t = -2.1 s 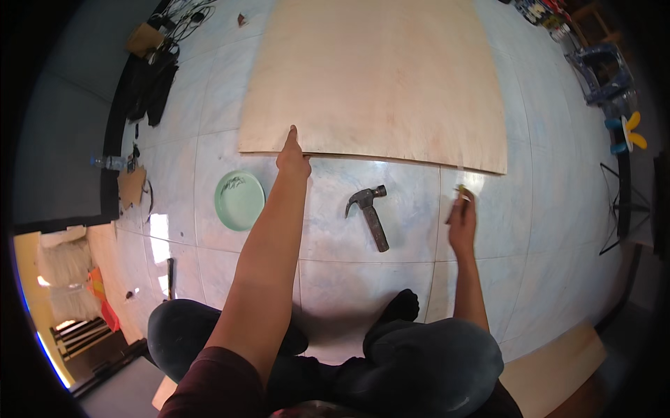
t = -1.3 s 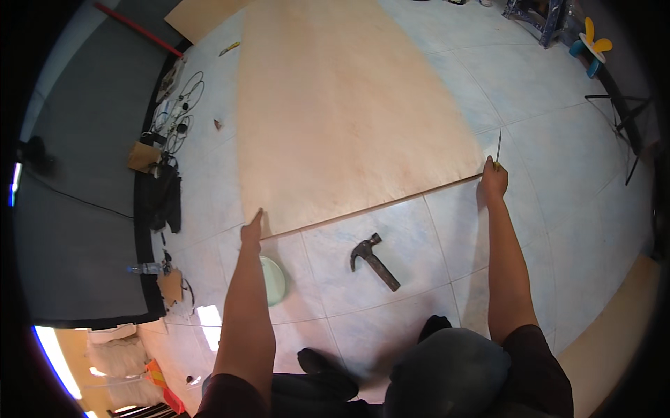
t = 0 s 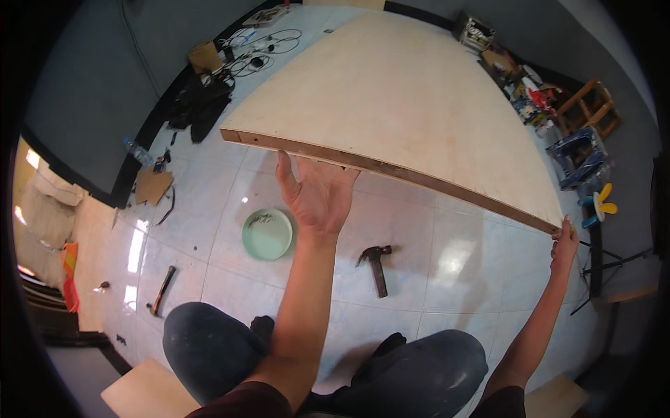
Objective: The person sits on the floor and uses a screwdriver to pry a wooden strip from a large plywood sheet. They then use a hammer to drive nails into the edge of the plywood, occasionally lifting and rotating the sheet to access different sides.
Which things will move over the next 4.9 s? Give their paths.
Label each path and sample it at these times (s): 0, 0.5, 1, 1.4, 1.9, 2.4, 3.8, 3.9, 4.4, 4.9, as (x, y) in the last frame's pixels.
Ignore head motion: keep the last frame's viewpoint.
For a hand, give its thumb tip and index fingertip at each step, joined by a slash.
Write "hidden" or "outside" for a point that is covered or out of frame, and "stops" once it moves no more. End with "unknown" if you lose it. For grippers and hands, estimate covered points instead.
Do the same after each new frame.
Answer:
large plywood panel: (389, 104) (379, 81) (357, 88) (365, 91) (362, 103) (360, 118) (380, 121) (381, 123) (378, 130) (383, 136)
yellow-handled screwdriver: hidden (488, 225) (463, 197) (458, 202) (457, 198) (437, 204) (435, 223) (439, 215) (432, 217) (428, 215)
left hand: (276, 153)/(313, 113) (391, 167)/(344, 104) (368, 162)/(327, 95) (382, 169)/(335, 96) (395, 175)/(345, 95) (396, 183)/(345, 99) (382, 157)/(340, 133) (382, 157)/(345, 134) (380, 160)/(342, 140) (380, 164)/(345, 146)
right hand: (565, 214)/(560, 226) (491, 245)/(490, 227) (463, 217)/(465, 193) (457, 218)/(464, 191) (457, 211)/(462, 184) (423, 228)/(439, 196) (440, 243)/(436, 206) (445, 235)/(439, 200) (443, 235)/(431, 204) (442, 228)/(425, 202)

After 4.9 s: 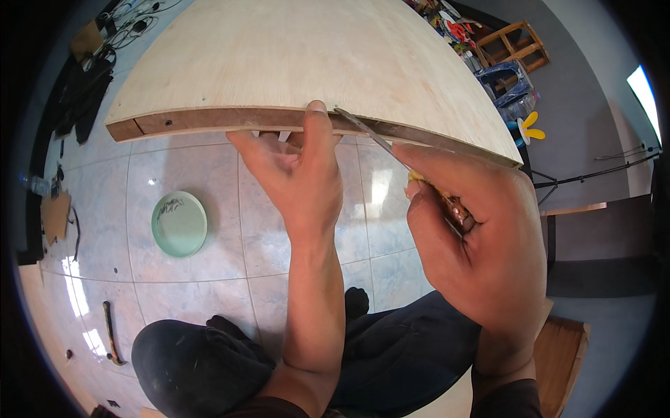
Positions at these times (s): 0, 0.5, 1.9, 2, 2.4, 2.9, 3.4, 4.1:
large plywood panel: (314, 65) (310, 63) (289, 73) (289, 71) (290, 82) (283, 90) (282, 79) (288, 98)
yellow-handled screwdriver: (410, 172) (351, 163) (331, 170) (332, 168) (321, 170) (309, 180) (331, 193) (297, 154)
left hand: (314, 105)/(257, 86) (303, 110)/(244, 93) (250, 130)/(235, 120) (250, 130)/(237, 120) (242, 143)/(238, 135) (233, 151)/(237, 148) (234, 143)/(240, 140) (251, 165)/(253, 162)
right hand: (432, 188)/(405, 154) (370, 233)/(362, 180) (354, 211)/(341, 175) (357, 210)/(344, 174) (343, 204)/(332, 175) (334, 211)/(321, 182) (337, 223)/(341, 185) (298, 169)/(300, 166)

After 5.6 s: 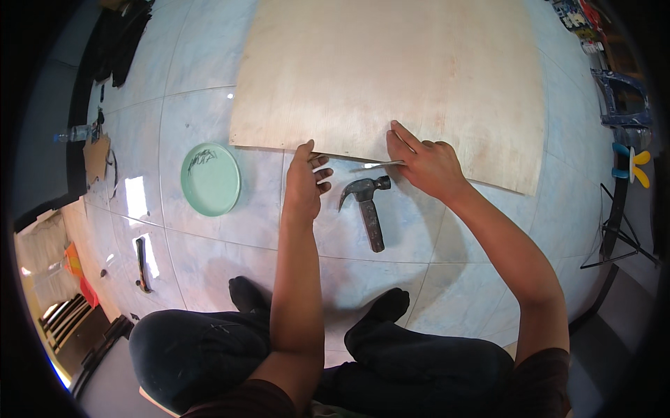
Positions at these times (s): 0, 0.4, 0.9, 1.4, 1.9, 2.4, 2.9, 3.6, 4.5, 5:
large plywood panel: (389, 78) (386, 101) stops
yellow-handled screwdriver: (392, 164) (403, 163) (452, 217) (441, 216) (435, 193) (440, 211) stops
claw hammer: (368, 209) (368, 209) (368, 209) (368, 209) (368, 209) (371, 207) (366, 201) (368, 210) (359, 169) (360, 169)
left hand: (310, 144)/(324, 153) (343, 156)/(341, 142) (337, 143)/(341, 140) (350, 91)/(349, 82) (333, 136)/(335, 131) (336, 142)/(339, 138) (336, 144)/(339, 141) (337, 146)/(341, 143) (339, 155)/(340, 133) (341, 153)/(341, 131)
right hand: (406, 163)/(397, 139) (412, 168)/(416, 143) (432, 214)/(441, 209) (423, 221)/(433, 214) (433, 203)/(438, 198) (370, 223)/(389, 206) (360, 219)/(372, 205) (361, 221)/(372, 213) (353, 180)/(361, 168) (352, 180)/(368, 174)

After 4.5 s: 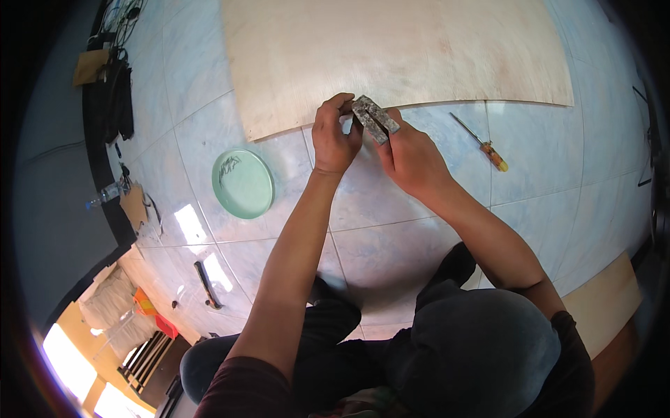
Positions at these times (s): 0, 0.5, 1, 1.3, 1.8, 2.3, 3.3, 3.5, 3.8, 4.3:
claw hammer: (380, 123) (383, 122) (404, 118) (388, 118) (390, 118) (387, 117) (432, 93) (439, 87) (414, 111) (397, 128)
left hand: (360, 118)/(350, 95) (361, 115)/(350, 92) (359, 112)/(350, 93) (361, 114)/(354, 94) (361, 114)/(355, 94) (361, 113)/(355, 93) (331, 77)/(318, 51) (339, 81)/(320, 54) (344, 83)/(324, 55) (345, 82)/(324, 53)
right hand: (380, 137)/(384, 122) (379, 138)/(394, 127) (390, 138)/(400, 126) (383, 138)/(393, 128) (382, 139)/(392, 127) (381, 139)/(392, 127) (416, 108)/(422, 109) (418, 105)/(426, 101) (386, 116)/(396, 108) (369, 125)/(381, 120)

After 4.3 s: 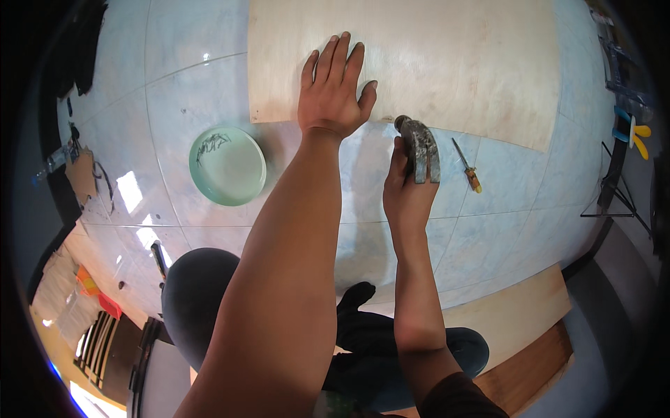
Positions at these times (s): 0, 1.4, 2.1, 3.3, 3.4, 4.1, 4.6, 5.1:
claw hammer: (418, 149) (431, 117) (431, 113) (423, 145) (420, 149) (428, 147) (406, 141) (425, 144)
right hand: (399, 144)/(408, 140) (401, 100)/(424, 127) (404, 97)/(423, 124) (399, 137)/(409, 130) (396, 139)/(407, 132) (402, 139)/(412, 131) (393, 136)/(401, 126) (397, 135)/(401, 122)

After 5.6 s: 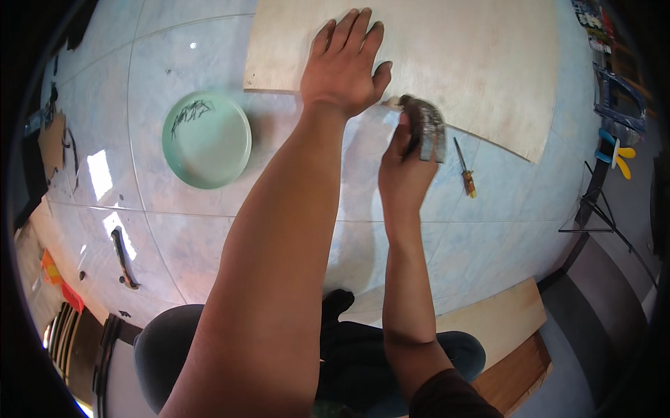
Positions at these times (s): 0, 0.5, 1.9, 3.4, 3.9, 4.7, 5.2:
large plywood panel: (408, 52) (408, 52) (408, 52) (408, 52) (408, 52) (496, 83) (482, 61)
claw hammer: (422, 129) (420, 130) (426, 129) (519, 203) (528, 233) stops
left hand: (384, 63)/(377, 26) (386, 64)/(377, 26) (383, 63)/(376, 25) (371, 96)/(372, 22) (376, 107)/(376, 24) (330, 113)/(306, 97) (334, 79)/(318, 87)
right hand: (406, 118)/(410, 107) (409, 123)/(410, 111) (403, 125)/(404, 111) (497, 186)/(503, 195) (512, 191)/(529, 188) (473, 137)/(493, 116) (504, 142)/(524, 146)

